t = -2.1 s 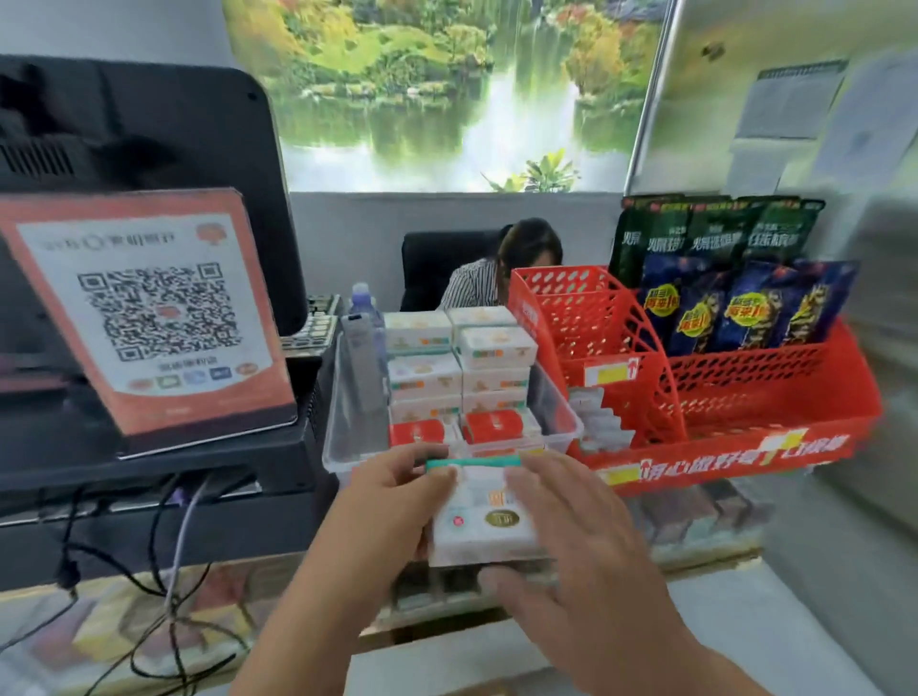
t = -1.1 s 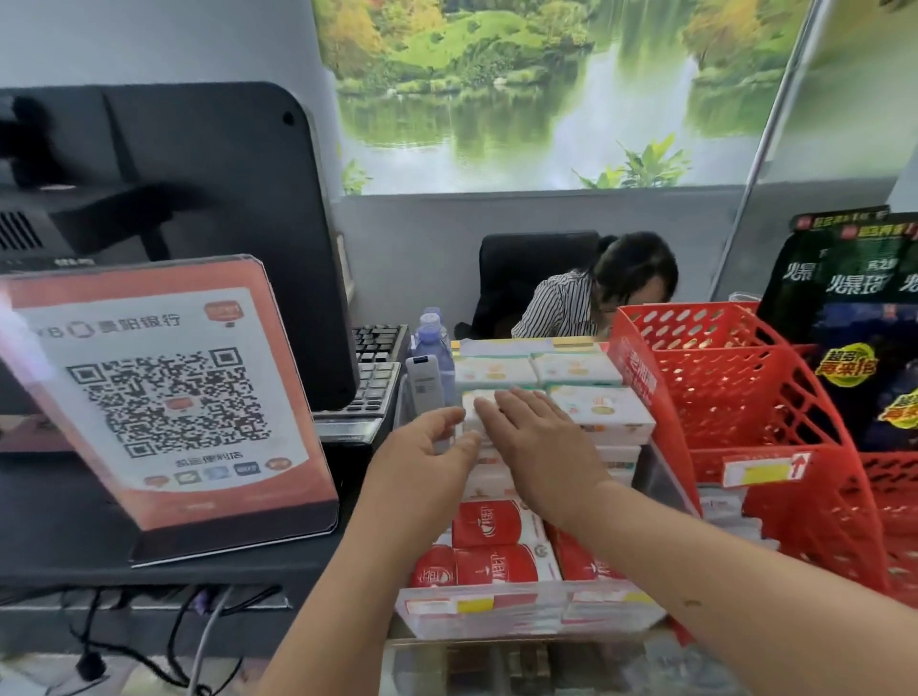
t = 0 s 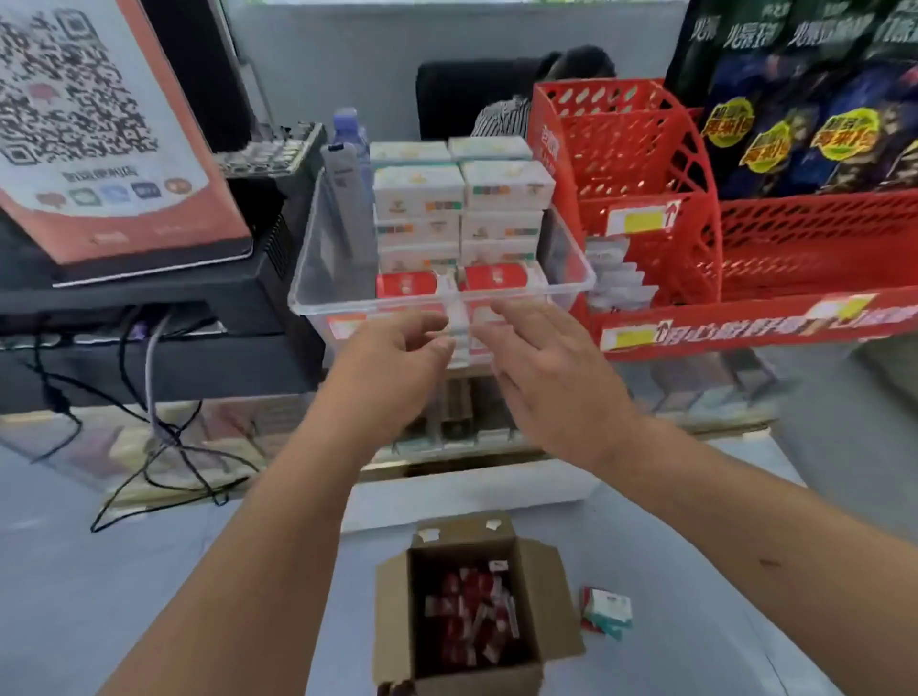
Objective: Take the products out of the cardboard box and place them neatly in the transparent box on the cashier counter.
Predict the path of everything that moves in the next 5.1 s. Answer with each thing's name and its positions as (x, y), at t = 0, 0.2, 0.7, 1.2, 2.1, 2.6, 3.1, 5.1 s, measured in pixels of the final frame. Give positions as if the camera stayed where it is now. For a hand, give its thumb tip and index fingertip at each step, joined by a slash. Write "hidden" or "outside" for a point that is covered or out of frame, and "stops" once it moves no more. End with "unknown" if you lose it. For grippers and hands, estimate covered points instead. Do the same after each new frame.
red and white tissue pack: hidden hidden hidden hidden (462, 591) (472, 542) (430, 421) (368, 295)
left hand: (452, 333)/(458, 314) (479, 439)/(477, 420) (434, 570)/(442, 550) (454, 598)/(454, 580) (455, 590)/(456, 575) (474, 536)/(468, 505) (405, 400)/(407, 384) (362, 229)/(364, 224)
right hand: (510, 359)/(484, 326) (540, 462)/(517, 434) (497, 589)/(492, 585) (486, 614)/(477, 598) (469, 606)/(461, 567) (472, 574)/(471, 506) (436, 460)/(454, 376) (383, 269)/(391, 280)

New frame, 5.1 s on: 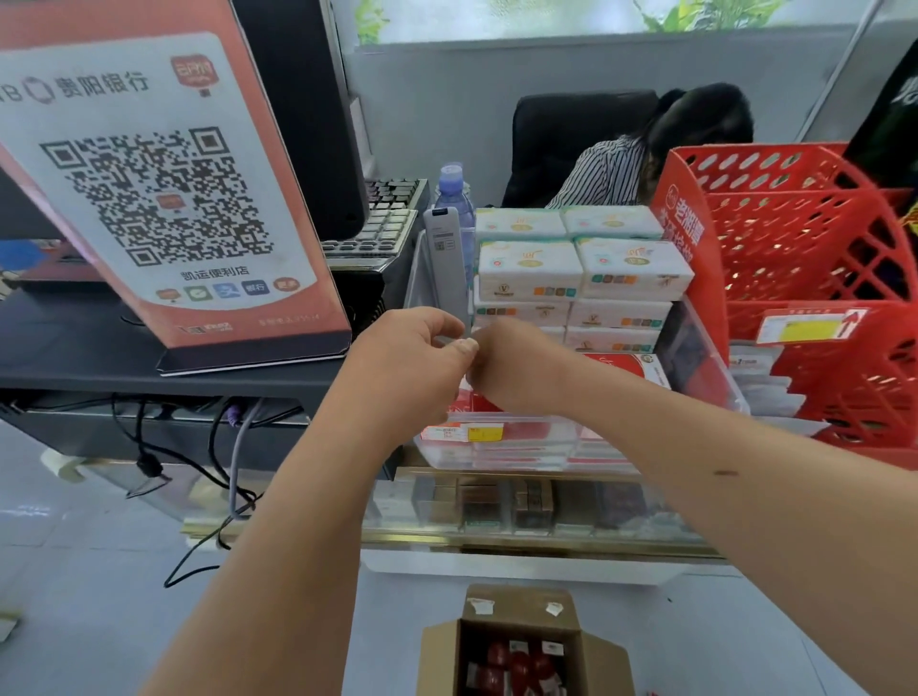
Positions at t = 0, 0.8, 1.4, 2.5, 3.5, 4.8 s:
red and white tissue pack: hidden hidden hidden hidden outside (453, 391)
left hand: (470, 338)/(471, 326) (525, 599)/(526, 554) outside/(508, 668) (508, 685)/(509, 667) (546, 683)/(576, 637) (448, 322)/(447, 278)
right hand: (481, 364)/(490, 381) (574, 610)/(548, 584) outside outside/(523, 694) (573, 689)/(581, 624) (458, 368)/(455, 343)

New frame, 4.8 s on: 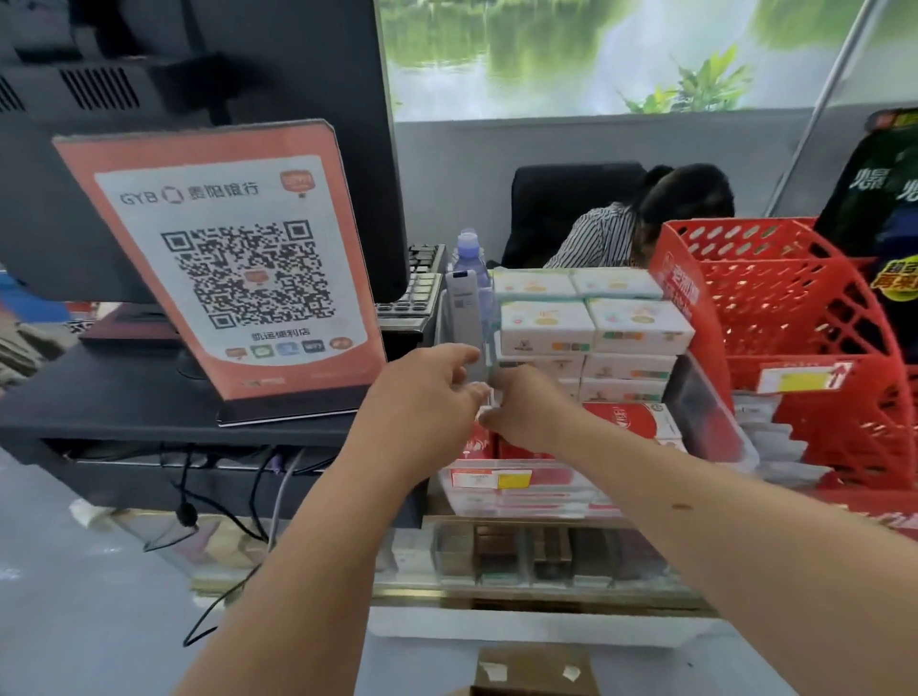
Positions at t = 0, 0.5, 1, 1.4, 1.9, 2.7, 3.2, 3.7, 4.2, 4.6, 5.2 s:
red and white tissue pack: hidden hidden hidden hidden hidden outside outside (590, 625) (513, 388) (472, 430) (459, 467)
left hand: (484, 377)/(481, 338) (491, 393)/(492, 350) (564, 568)/(569, 533) outside outside outside outside (549, 585)/(573, 534) (500, 328)/(501, 283) (490, 378)/(490, 334) (563, 518)/(573, 466)
right hand: (482, 418)/(478, 395) (488, 437)/(480, 433) (601, 572)/(583, 552) outside outside outside outside/(590, 686) (580, 561)/(592, 523) (507, 357)/(521, 358) (468, 422)/(486, 404) (577, 538)/(565, 515)

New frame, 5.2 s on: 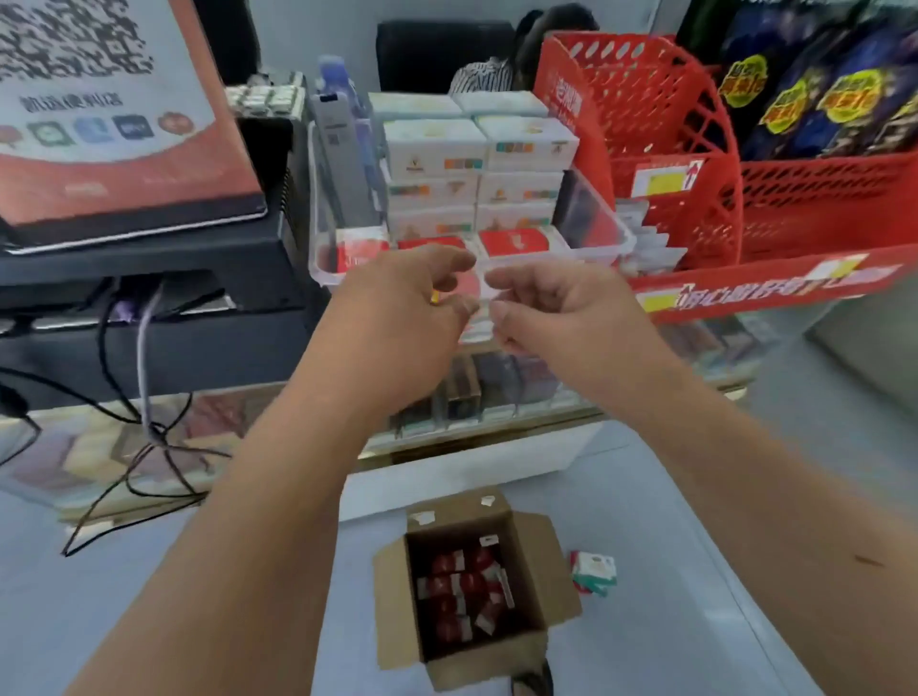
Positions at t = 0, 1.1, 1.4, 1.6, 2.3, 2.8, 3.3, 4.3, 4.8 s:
red and white tissue pack: (488, 541) (488, 541) (483, 547) (482, 549) (478, 569) (512, 532) (521, 414) (509, 87) (366, 178)
left hand: (477, 286)/(481, 241) (465, 578)/(466, 560) (466, 567)/(468, 549) (467, 563)/(469, 546) (464, 559)/(468, 543) (493, 523)/(502, 496) (494, 366)/(517, 348) (410, 164)/(416, 171) (345, 123)/(344, 123)
right hand: (491, 311)/(478, 289) (479, 577)/(475, 563) (475, 566)/(478, 554) (481, 562)/(480, 552) (484, 572)/(484, 545) (512, 549)/(502, 516) (508, 387)/(508, 373) (422, 172)/(429, 169) (345, 227)/(366, 221)

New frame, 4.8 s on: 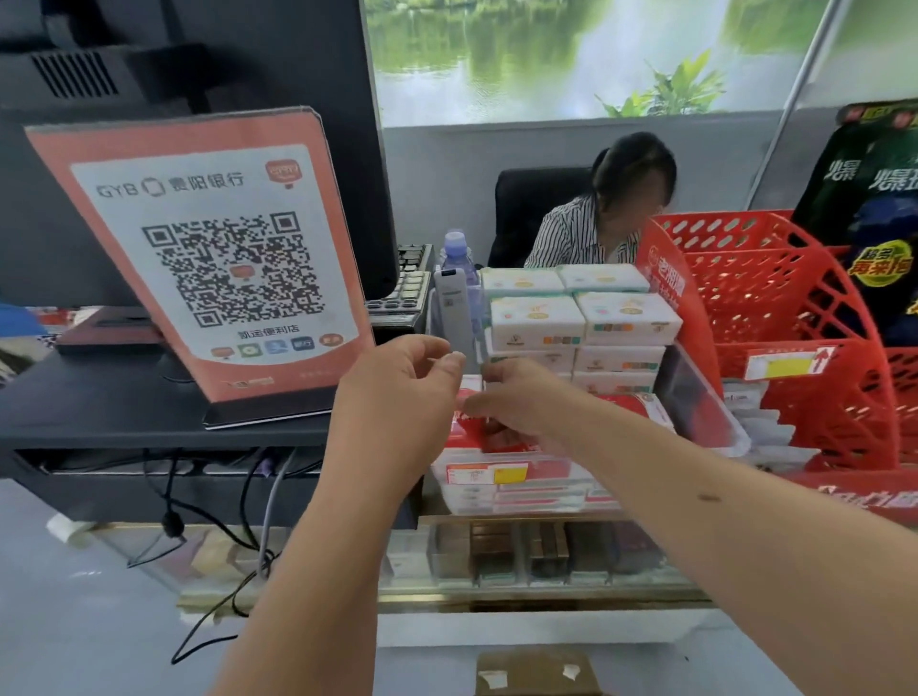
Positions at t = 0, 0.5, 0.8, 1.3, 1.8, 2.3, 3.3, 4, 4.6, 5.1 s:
red and white tissue pack: hidden hidden hidden hidden hidden hidden outside (594, 682) (572, 510) (598, 385)
left hand: (456, 349)/(456, 341) (493, 367)/(496, 364) (517, 437)/(522, 427) (594, 670)/(587, 646) outside outside outside (584, 641)/(587, 615) (565, 463)/(568, 399) (586, 342)/(578, 310)
right hand: (447, 403)/(467, 393) (491, 400)/(495, 370) (570, 484)/(555, 450) outside/(609, 686) outside outside outside (603, 627)/(593, 609) (609, 454)/(597, 428) (621, 413)/(593, 315)

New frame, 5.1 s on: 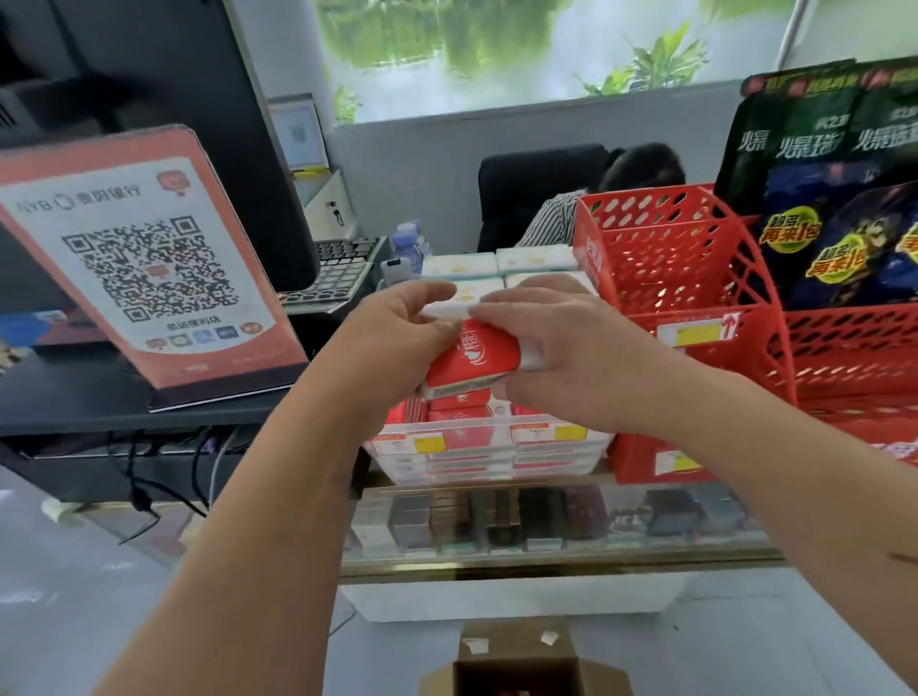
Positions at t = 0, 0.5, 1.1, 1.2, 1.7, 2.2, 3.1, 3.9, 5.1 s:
red and white tissue pack: (473, 356) (453, 381) hidden hidden hidden hidden hidden hidden hidden
red and white tissue pack: hidden hidden hidden hidden hidden hidden hidden outside (467, 377)
left hand: (460, 318)/(461, 289) (427, 313)/(430, 287) (456, 357)/(469, 332) (470, 388)/(487, 378) (518, 610)/(528, 596) outside/(505, 690) outside (508, 672)/(520, 646) (434, 361)/(432, 336)
right hand: (487, 379)/(466, 293) (476, 390)/(454, 368) (473, 384)/(468, 364) (482, 406)/(476, 387) (560, 653)/(543, 625) outside outside outside/(520, 672) (495, 395)/(477, 353)

